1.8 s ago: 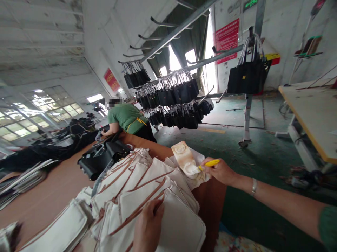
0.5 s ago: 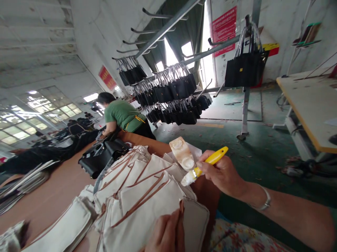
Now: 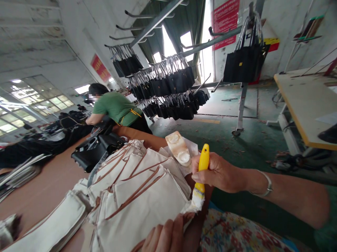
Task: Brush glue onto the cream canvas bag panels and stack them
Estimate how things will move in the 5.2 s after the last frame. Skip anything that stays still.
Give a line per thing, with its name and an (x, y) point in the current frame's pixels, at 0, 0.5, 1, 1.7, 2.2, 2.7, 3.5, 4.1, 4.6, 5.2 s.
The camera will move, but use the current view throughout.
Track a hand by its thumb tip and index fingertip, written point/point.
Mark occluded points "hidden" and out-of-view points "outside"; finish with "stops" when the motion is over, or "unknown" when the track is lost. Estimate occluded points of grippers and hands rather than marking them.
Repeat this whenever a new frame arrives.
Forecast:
yellow-handled glue brush: (201, 178) (211, 160) (246, 127) (196, 160) (192, 154) (195, 157) (210, 167) (204, 160) (201, 156) (188, 153)
cream canvas panel with brown trim: (158, 221) (121, 220) (54, 218) (54, 218) (54, 218) (54, 218) (54, 218) hidden hidden hidden
cream canvas panel with brown trim: (140, 220) (140, 220) (140, 220) (180, 214) (188, 209) (193, 216) (188, 223) outside (61, 213) (61, 213)
cream canvas panel with brown trim: hidden hidden hidden (134, 224) (134, 224) (134, 224) (134, 224) (134, 224) (151, 201) (171, 201)
right hand: (193, 175)/(198, 180) (207, 155)/(210, 159) (248, 118)/(255, 132) (195, 154)/(197, 156) (186, 154)/(188, 159) (190, 156)/(193, 159) (203, 167)/(205, 171) unknown

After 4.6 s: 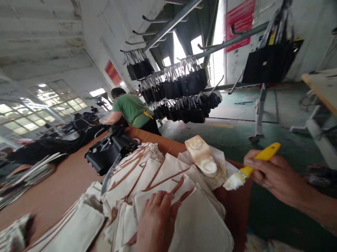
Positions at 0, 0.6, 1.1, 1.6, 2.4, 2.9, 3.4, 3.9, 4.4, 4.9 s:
yellow-handled glue brush: (251, 167) (221, 160) (233, 166) (252, 186) (258, 195) (265, 191) (298, 144) (254, 188) (227, 191) (237, 180)
cream canvas panel with brown trim: (192, 225) (216, 226) (227, 245) (244, 250) hidden hidden hidden hidden hidden hidden
cream canvas panel with brown trim: hidden (183, 231) (183, 231) (183, 231) (183, 231) (183, 231) (183, 231) outside outside outside
left hand: (172, 199)/(171, 196) (192, 203)/(194, 209) (206, 213)/(205, 215) (214, 215)/(210, 216) unknown
right hand: (247, 160)/(249, 168) (219, 163)/(217, 164) (236, 171)/(232, 172) (247, 181)/(247, 187) (252, 186)/(256, 193) (254, 178)/(257, 182) (297, 133)/(311, 145) (250, 176)/(258, 185) (220, 184)/(224, 190) (231, 177)/(235, 184)

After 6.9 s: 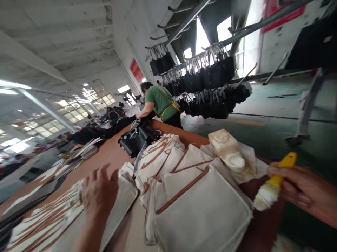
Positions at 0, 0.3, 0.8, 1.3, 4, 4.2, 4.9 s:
yellow-handled glue brush: (276, 181) (280, 155) (274, 148) (254, 151) (307, 184) outside outside
cream canvas panel with brown trim: (113, 209) (135, 189) (135, 189) (135, 189) (135, 189) (135, 189) hidden
cream canvas panel with brown trim: (203, 213) (219, 200) (230, 200) (247, 202) hidden hidden outside
left hand: (119, 169)/(111, 165) (198, 178)/(198, 179) (205, 174)/(202, 175) (217, 181)/(213, 182) unknown
right hand: (271, 170)/(292, 191) (277, 149)/(280, 157) (274, 146)/(270, 150) (253, 155)/(248, 157) (299, 170)/(300, 174) (327, 158)/(335, 169) (331, 156)/outside

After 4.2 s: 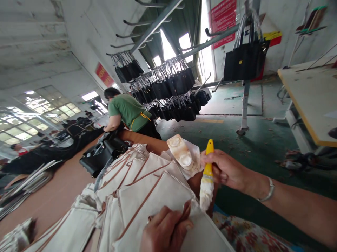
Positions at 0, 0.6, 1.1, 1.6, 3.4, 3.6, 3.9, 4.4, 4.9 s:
yellow-handled glue brush: (208, 174) (217, 166) (189, 169) (182, 168) (190, 180) (193, 183) (198, 180) (203, 176) (207, 173)
cream canvas panel with brown trim: (153, 206) (153, 206) (170, 218) (183, 218) hidden hidden hidden (69, 221) (69, 221)
cream canvas panel with brown trim: hidden hidden (147, 224) (147, 224) (147, 224) (147, 224) (147, 224) (147, 224) (167, 206)
right hand: (202, 161)/(208, 166) (213, 156)/(218, 164) (188, 162)/(194, 169) (179, 163)/(180, 169) (185, 182)/(191, 188) (186, 178)/(191, 185) unknown

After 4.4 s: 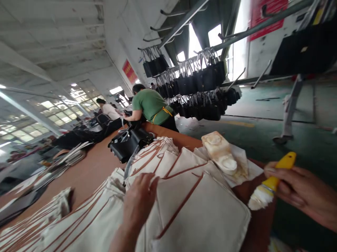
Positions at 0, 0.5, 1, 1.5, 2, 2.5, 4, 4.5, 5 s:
yellow-handled glue brush: (296, 186) (293, 183) (314, 179) (280, 165) (256, 166) (267, 164) (313, 170) outside (242, 156)
cream canvas panel with brown trim: (203, 218) (229, 214) (239, 219) (245, 221) (269, 236) (280, 248) outside hidden hidden
left hand: (154, 180)/(152, 176) (201, 186)/(200, 189) (207, 187)/(203, 186) (215, 184)/(212, 185) (239, 201)/(233, 198) (249, 215)/(242, 215) (231, 236)/(231, 242) unknown

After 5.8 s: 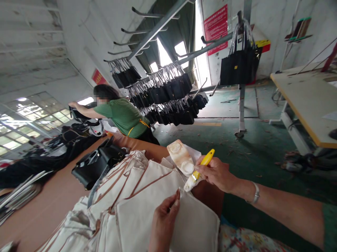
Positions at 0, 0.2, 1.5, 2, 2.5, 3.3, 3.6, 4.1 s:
yellow-handled glue brush: (199, 171) (195, 177) (203, 187) hidden hidden (227, 179) (227, 175) (237, 176)
cream canvas panel with brown trim: (191, 224) (195, 229) hidden hidden outside (71, 233) stops
cream canvas panel with brown trim: (143, 210) (143, 210) (143, 210) (143, 210) (143, 210) (173, 201) (178, 214) (159, 251)
right hand: (196, 167)/(197, 169) (192, 172)/(193, 174) (199, 180)/(202, 181) unknown

